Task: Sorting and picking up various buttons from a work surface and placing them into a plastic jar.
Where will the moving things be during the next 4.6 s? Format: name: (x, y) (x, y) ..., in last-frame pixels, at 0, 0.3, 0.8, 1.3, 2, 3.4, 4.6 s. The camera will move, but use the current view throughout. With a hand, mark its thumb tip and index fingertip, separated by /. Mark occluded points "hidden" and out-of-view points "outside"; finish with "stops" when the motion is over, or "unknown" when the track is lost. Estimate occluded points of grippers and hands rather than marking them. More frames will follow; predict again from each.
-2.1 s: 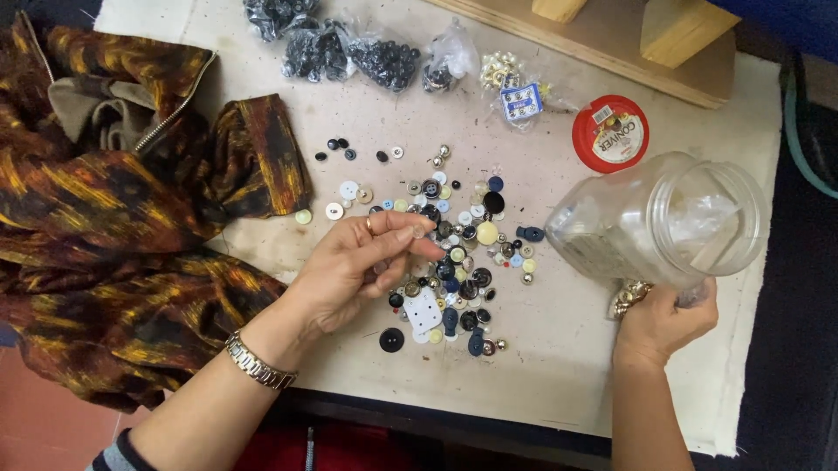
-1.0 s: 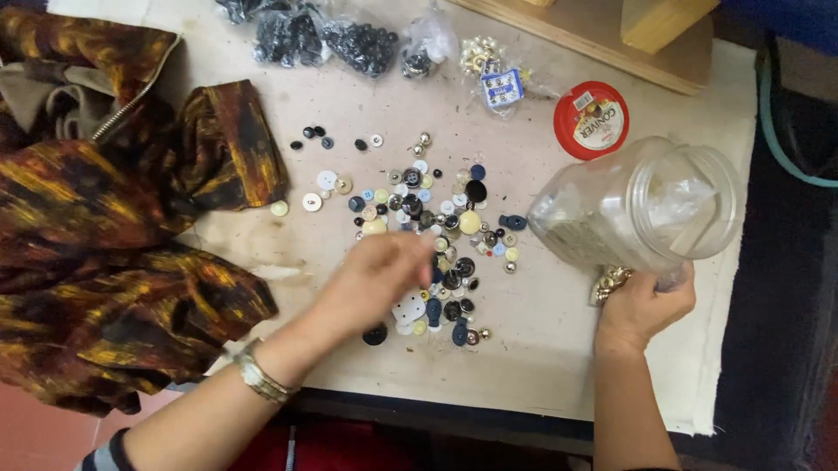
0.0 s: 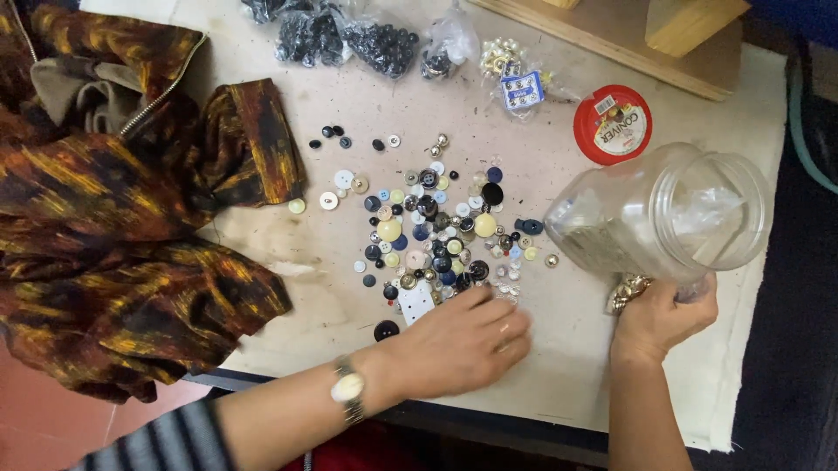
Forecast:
white button card: (416, 302) (416, 302) (416, 302) (416, 302) (435, 314) hidden hidden
left hand: (511, 338)/(521, 334) (407, 311)/(409, 297) (380, 272)/(381, 257) (421, 296)/(419, 282) (425, 322)/(430, 288) (650, 177)/(710, 148) (482, 299)/(490, 233)

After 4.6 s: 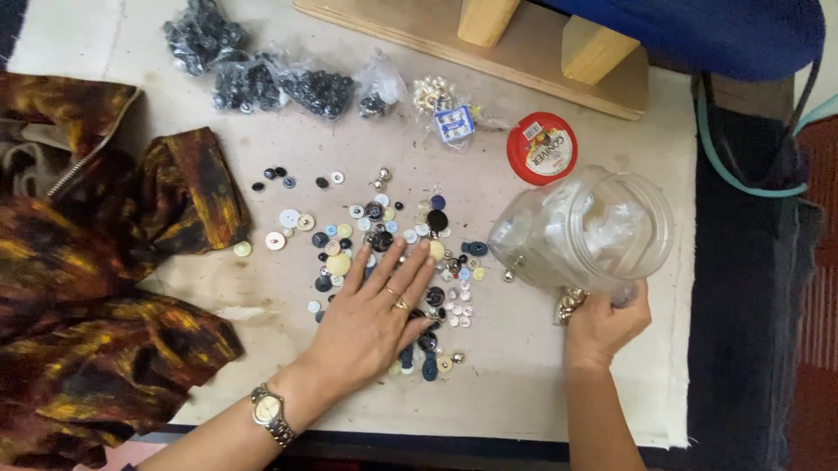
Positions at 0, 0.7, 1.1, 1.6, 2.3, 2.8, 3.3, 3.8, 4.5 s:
small shiny metal button: hidden hidden hidden hidden hidden hidden (403, 222) (283, 164) (303, 157)
left hand: (433, 323)/(435, 259) (435, 312)/(426, 243) (414, 283)/(393, 215) (457, 286)/(447, 217) (405, 270)/(410, 261) (443, 244)/(441, 234) (416, 245)/(409, 238) (279, 170)/(284, 161) (183, 191)/(182, 185)

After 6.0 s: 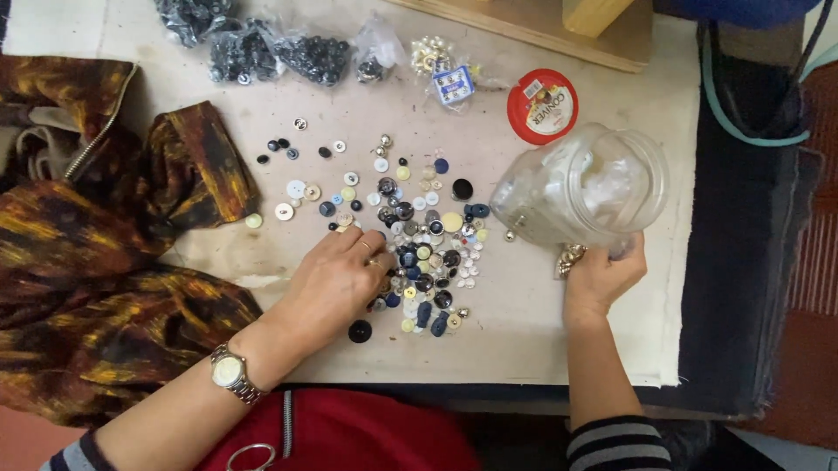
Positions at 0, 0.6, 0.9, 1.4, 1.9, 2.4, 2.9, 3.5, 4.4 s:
left hand: (380, 275)/(385, 264) (393, 292)/(424, 273) (395, 280)/(409, 274) (424, 286)/(435, 282) (381, 318)/(397, 306) (373, 258)/(370, 250) (377, 260)/(371, 254) (275, 171)/(262, 169) (329, 214)/(324, 224)

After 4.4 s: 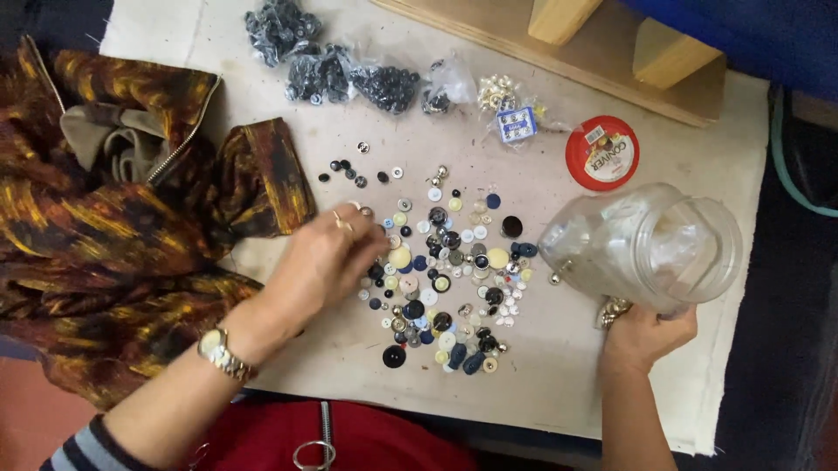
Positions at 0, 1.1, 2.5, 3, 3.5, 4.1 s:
left hand: (382, 238)/(376, 247) (432, 233)/(431, 229) (340, 188)/(331, 191) (370, 250)/(376, 244) (355, 261)/(369, 269) (355, 187)/(349, 194)

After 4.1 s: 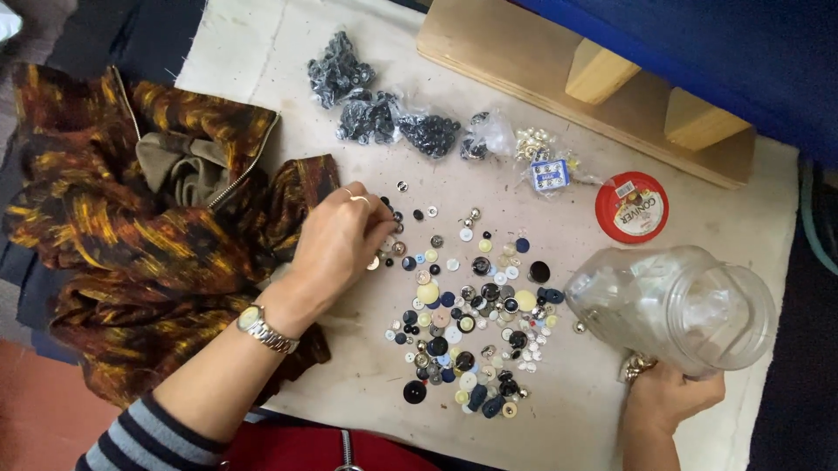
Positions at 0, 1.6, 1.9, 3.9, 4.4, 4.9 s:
small dark silvery button: hidden (378, 223) (310, 226) (329, 245) stops
left hand: (391, 222)/(385, 228) (376, 225)/(372, 231) (311, 231)/(307, 235) (352, 418)/(328, 417) (345, 394)/(319, 402) (355, 393)/(331, 394)

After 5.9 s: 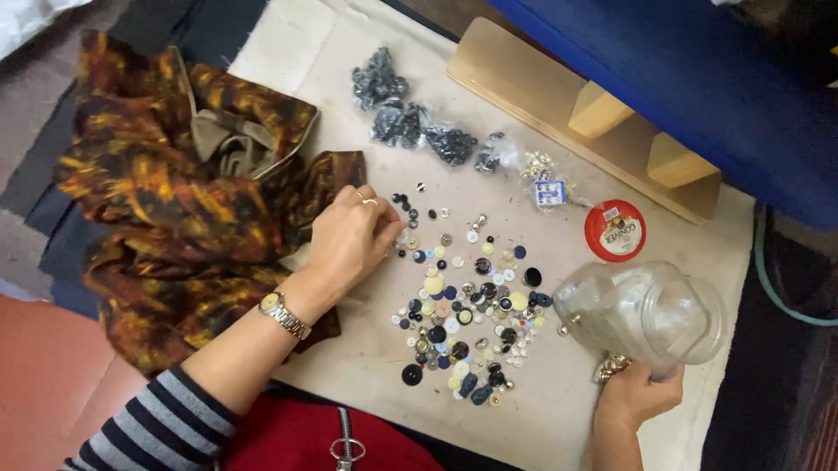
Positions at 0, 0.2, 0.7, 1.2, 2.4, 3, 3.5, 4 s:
small dark silvery button: hidden hidden (402, 224) (364, 195) (360, 201) stops
left hand: (402, 223)/(389, 231) (419, 228)/(399, 228) (415, 226)/(404, 229) (366, 197)/(362, 192) (456, 294)/(457, 311) (427, 251)/(413, 272) unknown
right hand: (646, 368)/(651, 351) (644, 362)/(644, 357) (646, 351)/(655, 351) (652, 352)/(650, 362) (655, 353)/(648, 371) (653, 358)/(651, 371) (652, 356)/(652, 359) (648, 362)/(661, 346)

